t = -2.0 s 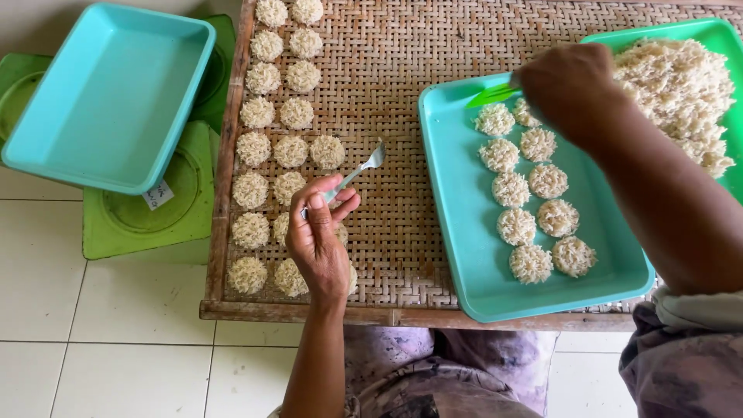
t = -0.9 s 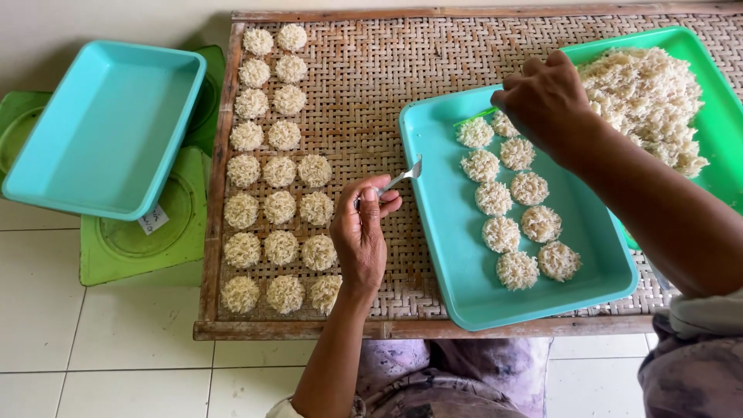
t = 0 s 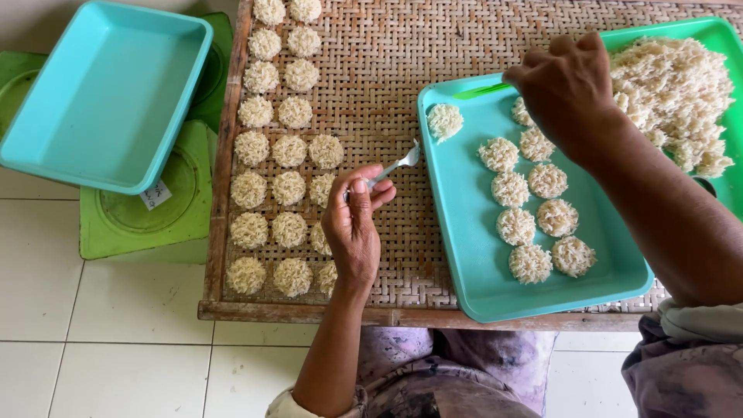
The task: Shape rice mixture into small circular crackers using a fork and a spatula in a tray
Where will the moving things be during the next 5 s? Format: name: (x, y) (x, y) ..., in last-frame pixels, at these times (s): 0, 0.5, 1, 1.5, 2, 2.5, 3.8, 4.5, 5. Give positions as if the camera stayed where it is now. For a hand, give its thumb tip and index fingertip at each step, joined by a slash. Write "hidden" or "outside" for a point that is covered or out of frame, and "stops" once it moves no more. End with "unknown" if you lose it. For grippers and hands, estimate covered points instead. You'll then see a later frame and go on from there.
metal fork: (390, 168) (391, 168) (396, 170) (393, 170) (394, 167) (395, 154) (381, 169) (383, 169) (385, 165)
green plastic spatula: (490, 89) (484, 133) (455, 116) (492, 125) (495, 100) (483, 136) (458, 96) (442, 101) (450, 109)
round rice cracker: (445, 121) (445, 121) (445, 121) (445, 121) (445, 121) (445, 121) (445, 121) (445, 121) (468, 136)
left hand: (362, 187)/(375, 172) (363, 184)/(377, 168) (362, 185)/(381, 171) (365, 186)/(377, 170) (365, 185)/(376, 168) (375, 165)/(385, 148) (355, 185)/(365, 166) stops
right hand: (535, 77)/(517, 66) (534, 116)/(502, 111) (497, 133)/(486, 119) (530, 106)/(512, 96) (538, 82)/(516, 80) (533, 119)/(511, 116) (498, 87)/(475, 75) (482, 90)/(459, 86) (494, 106)/(454, 93)

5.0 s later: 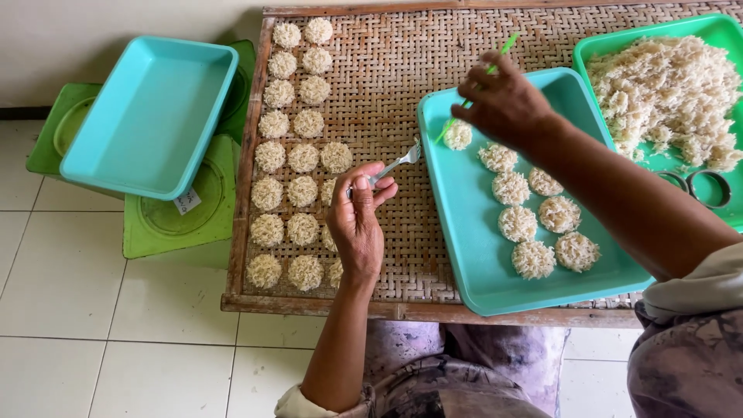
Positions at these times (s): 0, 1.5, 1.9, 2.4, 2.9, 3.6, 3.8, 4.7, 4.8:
metal fork: (390, 167) (423, 144) (415, 147) (299, 137) (328, 137) (294, 137) (267, 153) (233, 176) (233, 175)
green plastic spatula: (457, 115) (503, 112) (483, 127) (398, 113) (378, 120) (376, 102) (369, 105) (320, 124) (329, 134)
round rice cracker: (457, 135) (461, 126) (451, 129) (357, 120) (345, 126) stops
left hand: (364, 183)/(376, 168) (417, 145)/(422, 137) (397, 149)/(408, 138) (263, 153)/(279, 131) (313, 138)/(323, 126) (263, 149)/(281, 132) (232, 167)/(251, 147) (205, 199)/(220, 177) (206, 197)/(220, 177)
right hand: (502, 110)/(461, 100) (523, 96)/(513, 94) (496, 111)/(484, 115) (414, 100)/(403, 102) (392, 111)/(384, 108) (396, 89)/(385, 88) (391, 90)/(376, 88) (344, 96)/(327, 99) (349, 109)/(334, 114)

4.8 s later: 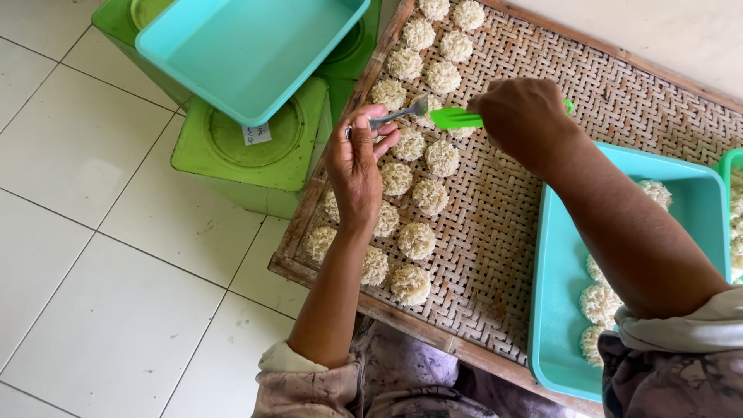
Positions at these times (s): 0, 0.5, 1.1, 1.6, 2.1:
metal fork: (395, 115) (404, 117) (542, 170) (577, 193) (596, 195)
green plastic spatula: (462, 118) (488, 123) (709, 234) (619, 191) (637, 196)
left hand: (363, 124)/(379, 111) (371, 121)/(388, 110) (507, 169)/(525, 163) (567, 186)/(575, 186) (592, 185)/(591, 187)
right hand: (496, 103)/(477, 101) (518, 118)/(505, 109) outside (656, 208)/(660, 211) (696, 209)/(696, 222)

